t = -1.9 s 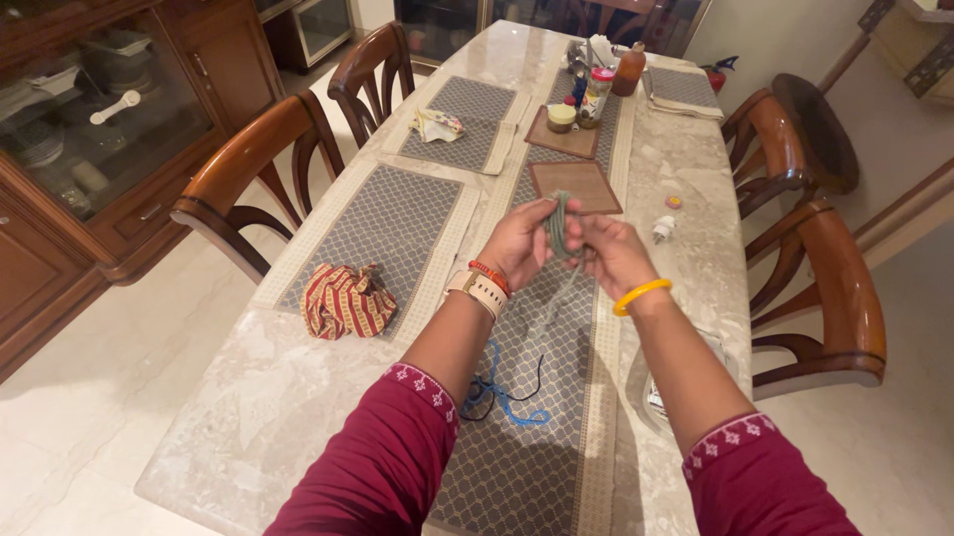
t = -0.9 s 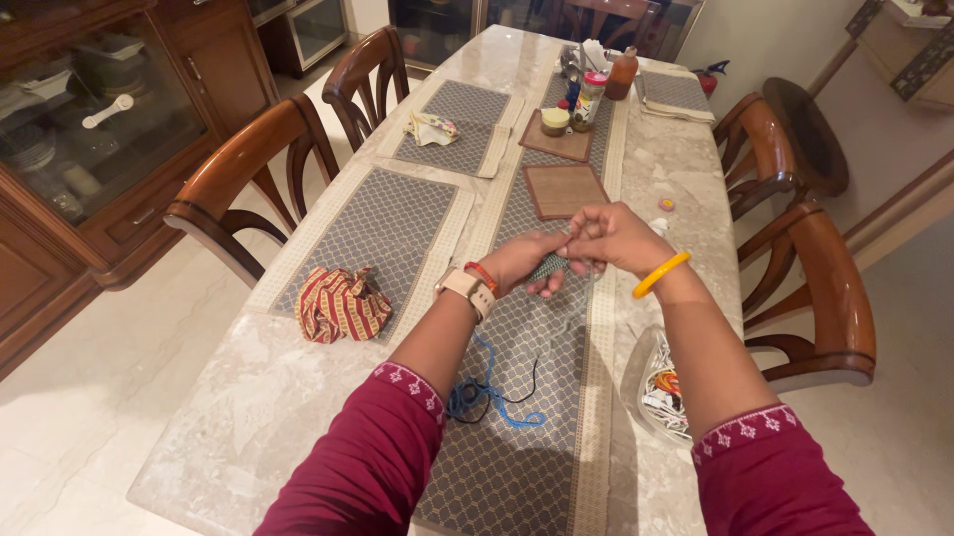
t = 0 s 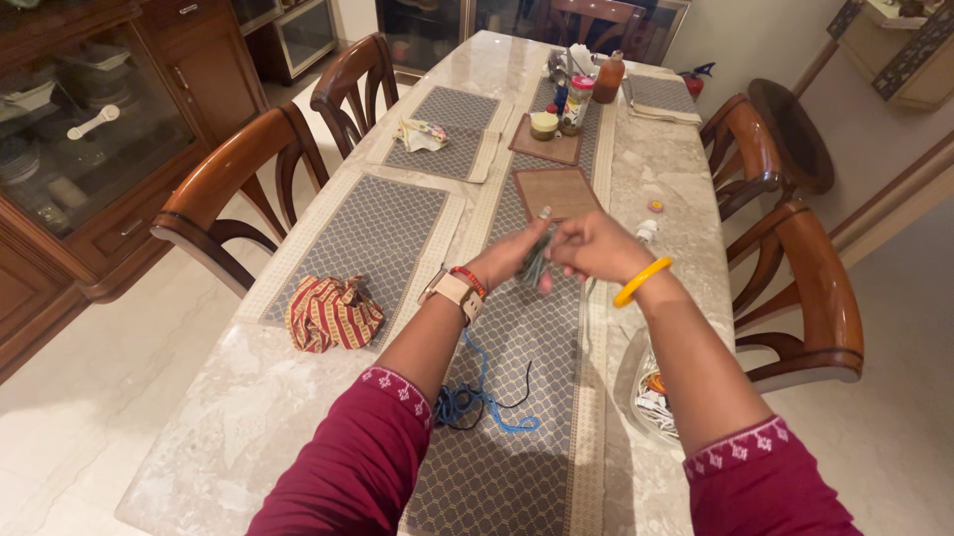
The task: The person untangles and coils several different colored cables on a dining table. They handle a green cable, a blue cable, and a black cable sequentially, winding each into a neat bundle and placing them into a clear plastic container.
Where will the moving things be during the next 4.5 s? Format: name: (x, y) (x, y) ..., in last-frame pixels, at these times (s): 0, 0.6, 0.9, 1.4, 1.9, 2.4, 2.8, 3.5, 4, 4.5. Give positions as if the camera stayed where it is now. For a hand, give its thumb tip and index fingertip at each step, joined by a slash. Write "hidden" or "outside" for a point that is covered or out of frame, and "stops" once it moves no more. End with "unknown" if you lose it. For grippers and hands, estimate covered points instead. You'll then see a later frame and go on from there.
green cable: (537, 259) (523, 214) (533, 253) (557, 255) (560, 283) (591, 327) (659, 348) (678, 391) stops
blue cable: (467, 400) (467, 400) (467, 400) (467, 400) (467, 400) (467, 400) (467, 400) (467, 400) (556, 381) (718, 450)
black cable: (465, 412) (465, 412) (465, 412) (465, 412) (465, 412) (465, 412) (465, 412) (465, 412) (465, 412) (507, 402)
left hand: (541, 216)/(561, 247) (527, 214)/(537, 200) (534, 219)/(540, 246) (546, 231)/(559, 245) (566, 258)/(572, 269) (593, 291)/(596, 306) (650, 322)/(632, 313) (490, 312)/(487, 316) (456, 379)/(451, 377) (506, 361)/(505, 357)
right hand: (550, 254)/(554, 261) (550, 261)/(554, 256) (553, 274)/(545, 265) (566, 233)/(559, 228) (558, 287)/(547, 247) (586, 312)/(580, 303) (659, 336)/(655, 327) (687, 380)/(698, 378) (668, 341)/(668, 333) (521, 367)/(516, 357)

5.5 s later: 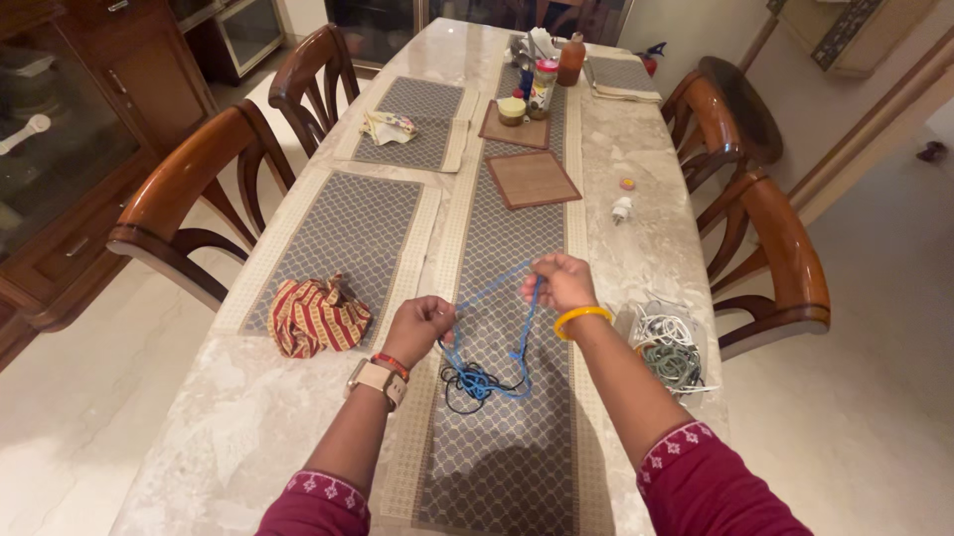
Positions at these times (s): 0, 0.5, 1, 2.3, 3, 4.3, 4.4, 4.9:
blue cable: (475, 378) (418, 353) (387, 313) (421, 318) (431, 318) (423, 328) (434, 318) (431, 244)
left hand: (455, 311)/(455, 319) (426, 298)/(430, 307) (474, 273)/(473, 283) (461, 261)/(474, 275) (479, 262)/(491, 250) (479, 288)/(496, 266) (489, 299)/(517, 280) (466, 238)/(472, 204)
right hand: (536, 264)/(534, 265) (627, 243)/(624, 243) (479, 285)/(476, 292) (523, 256)/(517, 260) (496, 298)/(499, 304) (495, 268)/(492, 263) (502, 255)/(502, 250) (495, 272)/(492, 286)

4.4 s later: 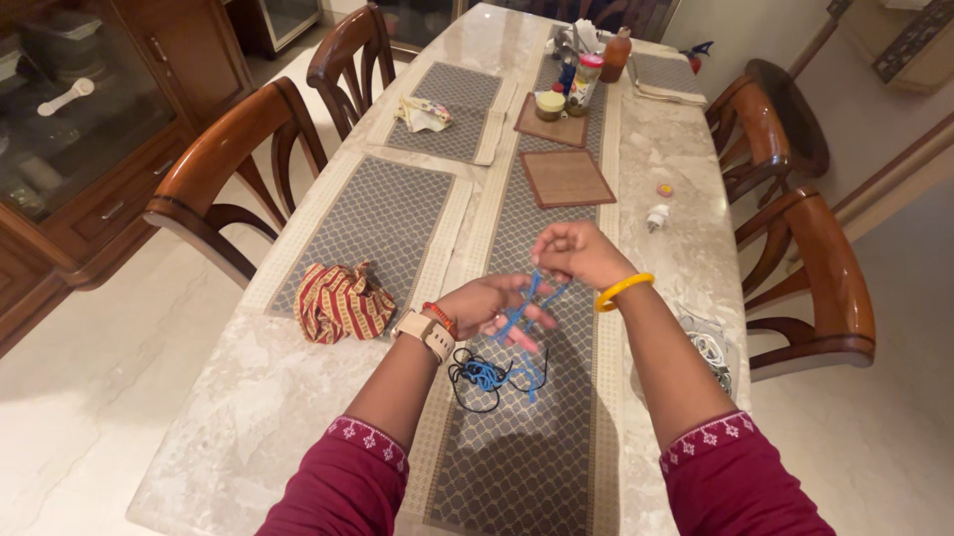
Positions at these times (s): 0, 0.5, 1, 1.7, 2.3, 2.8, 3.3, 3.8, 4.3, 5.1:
blue cable: (501, 351) (505, 270) (492, 254) (513, 321) (507, 268) (496, 253) (512, 257) (508, 272) (513, 295) (498, 265)
left hand: (523, 308)/(552, 289) (504, 245)/(511, 209) (497, 252)/(494, 212) (520, 306)/(546, 294) (501, 246)/(521, 223) (498, 238)/(501, 207) (515, 261)/(521, 239) (510, 266)/(516, 242) (533, 275)/(550, 262) (496, 243)/(510, 227)
right hand: (538, 262)/(537, 258) (528, 279)/(524, 292) (517, 305)/(511, 314) (534, 268)/(538, 275) (519, 283)/(504, 285) (515, 297)/(523, 277) (502, 305)/(515, 198) (514, 307)/(513, 203) (530, 280)/(529, 265) (518, 279)/(514, 293)

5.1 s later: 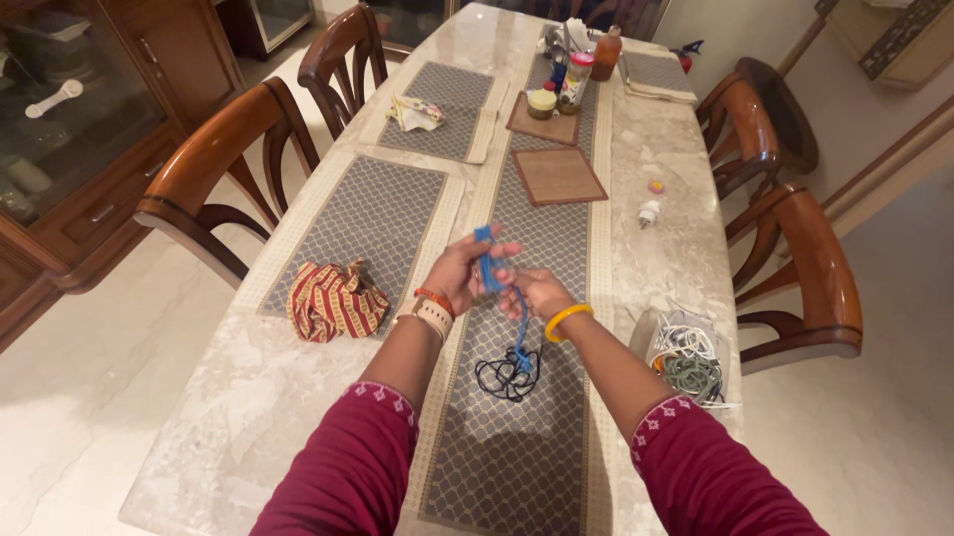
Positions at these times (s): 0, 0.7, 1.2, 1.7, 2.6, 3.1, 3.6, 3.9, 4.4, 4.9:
blue cable: (487, 262) (492, 267) (503, 275) (472, 226) (479, 263) (481, 246) (464, 216) (461, 223) (482, 269) (465, 273)
black cable: (505, 377) (511, 329) (519, 316) (495, 326) (509, 304) (482, 303) (466, 334) (482, 335) (514, 308) (511, 331)
left hand: (485, 240)/(498, 224) (501, 241)/(510, 227) (516, 251)/(532, 263) (459, 197)/(482, 190) (486, 233)/(505, 256) (481, 214)/(505, 231) (452, 189)/(480, 189) (461, 202)/(477, 199) (490, 253)/(502, 266) (481, 254)/(483, 270)
right hand: (508, 276)/(504, 290) (513, 257)/(508, 244) (514, 232)/(516, 224) (487, 250)/(484, 253) (500, 236)/(501, 232) (501, 261)/(498, 255) (482, 296)/(478, 298) (484, 292)/(484, 292) (500, 246)/(499, 240) (508, 279)/(504, 274)

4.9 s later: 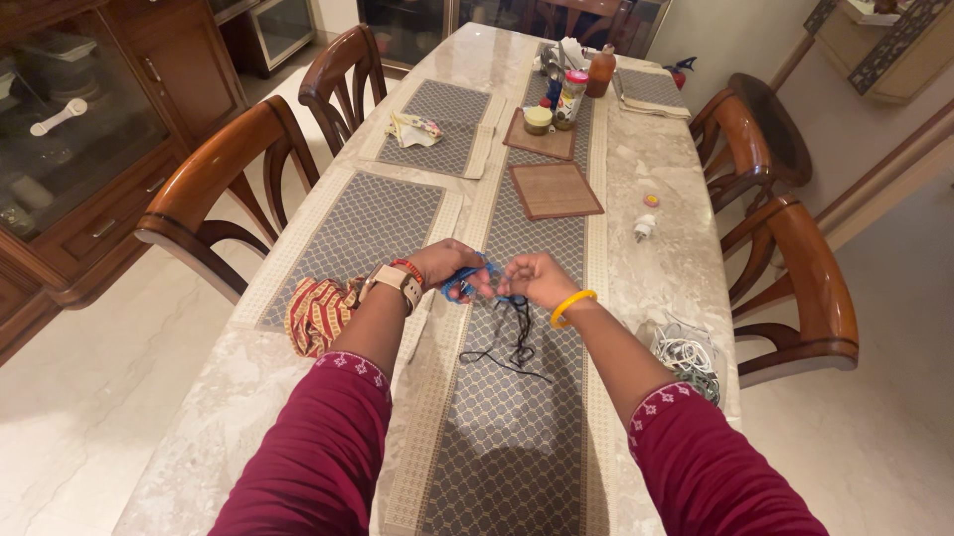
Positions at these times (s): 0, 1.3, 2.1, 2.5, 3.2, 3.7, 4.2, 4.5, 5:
blue cable: (465, 281) (464, 246) (461, 244) (461, 252) (475, 241) (486, 232) (469, 246) stops
black cable: (511, 339) (512, 358) (500, 371) (510, 373) stops
left hand: (481, 263)/(483, 279) (473, 225)/(472, 240) (469, 221)/(471, 236) (472, 235)/(471, 249) (484, 231)/(485, 242) (492, 219)/(493, 235) (479, 255)/(484, 242) (481, 274)/(476, 246) (480, 285)/(478, 243)
right hand: (508, 287)/(503, 283) (546, 350)/(545, 351) (498, 335)/(495, 346) (500, 298)/(495, 299) (516, 260)/(512, 274) (502, 307)/(499, 317) (504, 296)/(494, 303) (503, 291)/(494, 297) (531, 267)/(519, 270)

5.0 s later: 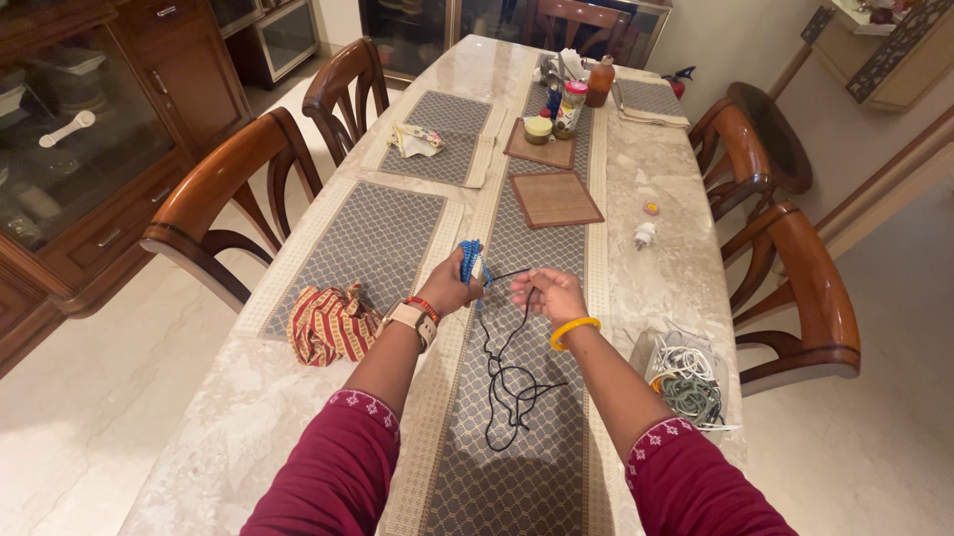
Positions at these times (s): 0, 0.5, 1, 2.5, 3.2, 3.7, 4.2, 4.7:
blue cable: (471, 261) (475, 260) (481, 260) (476, 254) (491, 253) (492, 252) (497, 249) (489, 237)
left hand: (481, 293)/(479, 252) (487, 289)/(486, 251) (490, 291)/(494, 247) (490, 274)/(487, 250) (503, 284)/(504, 238) (502, 286)/(504, 234) (507, 282)/(506, 232) (498, 270)/(489, 238)
right hand: (531, 275)/(519, 278) (539, 261)/(527, 267) (509, 280)/(502, 285) (509, 286)/(505, 282) (520, 281)/(511, 271) (537, 267)/(536, 266) (524, 286)/(522, 289) (535, 288)/(536, 290)

